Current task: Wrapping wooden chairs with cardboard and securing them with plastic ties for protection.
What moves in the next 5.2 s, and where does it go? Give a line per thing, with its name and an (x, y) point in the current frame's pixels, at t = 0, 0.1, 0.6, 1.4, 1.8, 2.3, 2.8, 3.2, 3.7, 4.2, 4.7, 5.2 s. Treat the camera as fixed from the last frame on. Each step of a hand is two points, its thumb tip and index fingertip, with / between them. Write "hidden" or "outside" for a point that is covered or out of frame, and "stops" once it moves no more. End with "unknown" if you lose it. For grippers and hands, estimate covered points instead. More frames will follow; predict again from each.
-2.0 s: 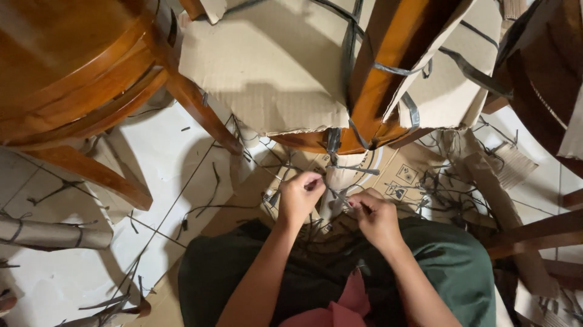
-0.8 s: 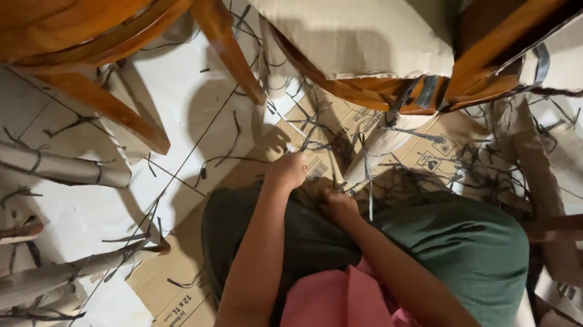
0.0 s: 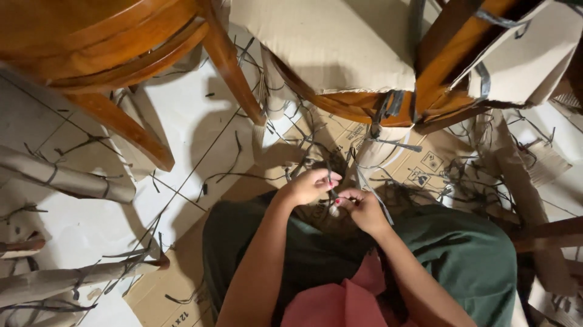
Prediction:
grey plastic tie: (331, 184) (333, 183) (359, 184) (425, 152) (386, 151) (358, 176) (358, 191) (361, 196) (358, 191) (349, 192) (345, 195) (348, 191)
left hand: (333, 183)/(338, 178) (336, 182)/(341, 178) (349, 177)/(347, 171) (339, 166)/(338, 160) (339, 167)/(333, 140) (336, 180)/(338, 180) (347, 199)/(349, 199) (356, 195)/(359, 192) (349, 191)/(355, 185) (337, 180)/(341, 174) (333, 180)/(336, 178) (349, 192)/(350, 196)
right hand: (336, 201)/(336, 198) (337, 205)/(337, 202) (385, 200)/(381, 200) (441, 165)/(444, 160) (393, 155)/(391, 152) (377, 170)/(371, 165) (370, 195)/(367, 191) (365, 207)/(359, 205) (364, 195)/(362, 187) (360, 196)/(357, 193) (361, 199)/(360, 196) (356, 195)/(355, 196)

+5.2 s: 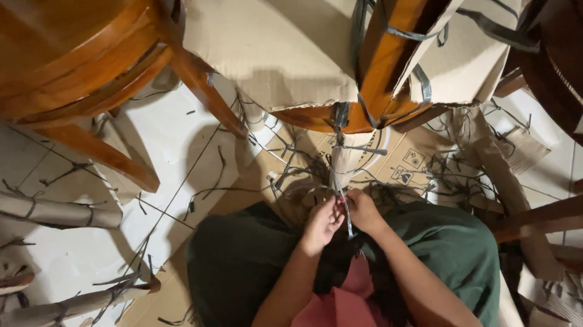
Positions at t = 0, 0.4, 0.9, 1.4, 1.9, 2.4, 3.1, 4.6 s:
left hand: (335, 196)/(336, 201) (317, 196)/(319, 196) (316, 196)/(322, 196) (306, 191)/(302, 191) (299, 178)/(300, 186) (344, 201)/(340, 194) (338, 199)/(343, 202) (336, 193)/(332, 189)
right hand: (342, 199)/(342, 200) (344, 201)/(343, 198) (345, 204)/(344, 206) (358, 205)/(352, 199) (357, 194)/(357, 190) (349, 207)/(350, 206) (342, 204)/(342, 207) (358, 195)/(354, 202)

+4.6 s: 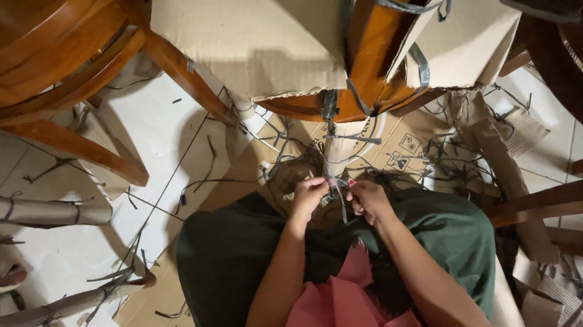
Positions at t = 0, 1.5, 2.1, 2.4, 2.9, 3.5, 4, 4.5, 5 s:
cardboard-wrapped wooden chair: (333, 27) (333, 27) (333, 27) (333, 27) (333, 27) (333, 27) (333, 27) (333, 27) outside
left hand: (328, 182)/(325, 178) (331, 185)/(325, 179) (329, 185)/(328, 184) (330, 187)/(327, 182) (321, 176)/(319, 174) (317, 176)/(320, 176) (315, 174)/(315, 173) (319, 177)/(319, 173) (348, 172)/(327, 148)
right hand: (351, 184)/(347, 191) (331, 180)/(334, 178) (336, 182)/(341, 177) (335, 184)/(341, 178) (347, 180)/(345, 177) (361, 173)/(359, 172) (363, 180)/(357, 161) (337, 171)/(340, 152) (341, 166)/(338, 151)

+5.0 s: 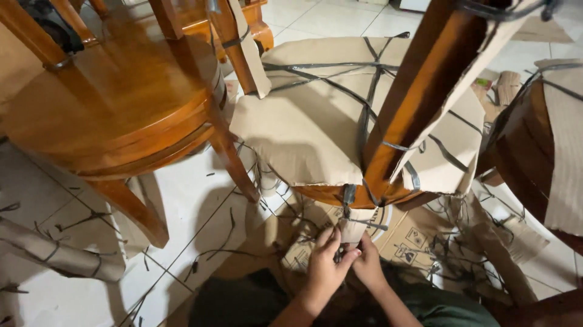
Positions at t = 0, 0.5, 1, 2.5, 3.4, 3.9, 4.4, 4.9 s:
cardboard-wrapped wooden chair: (357, 118) (344, 109) (339, 100) (316, 101) (328, 111) (340, 120) (359, 119) (377, 122)
left hand: (358, 252)/(340, 228) (337, 229)/(333, 218) (327, 225)/(328, 207) (282, 209)/(287, 203) (298, 217)/(278, 215) (292, 223)/(267, 205) (297, 220)/(284, 204) (286, 202)/(277, 184)
right hand: (351, 248)/(349, 234) (342, 235)/(342, 221) (336, 231)/(338, 220) (288, 226)/(296, 217) (382, 198)/(393, 192) (381, 200)/(395, 190) (386, 215)/(407, 202) (380, 225)/(391, 237)

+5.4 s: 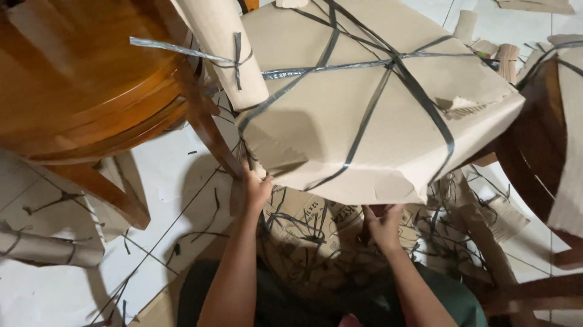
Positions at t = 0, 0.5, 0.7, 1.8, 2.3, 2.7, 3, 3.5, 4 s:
cardboard-wrapped wooden chair: (373, 98) (364, 108) stops
dark grey plastic strip: hidden hidden hidden (276, 221) (276, 221) (275, 217) (296, 226) (363, 239) (369, 271)
left hand: (271, 175)/(243, 154) (284, 265)/(276, 242) (287, 277)/(282, 256) (314, 279)/(303, 274) (315, 286)/(306, 272) (304, 276)/(294, 259) (305, 249)/(311, 224) (334, 268)/(331, 269) (347, 259)/(350, 263)
right hand: (365, 203)/(377, 190) (337, 258)/(349, 257) (323, 259)/(319, 241) (292, 232)/(291, 223) (292, 233)/(301, 221) (295, 237)/(299, 230) (322, 242)/(316, 239) (364, 237)/(371, 255) (354, 250)/(359, 265)

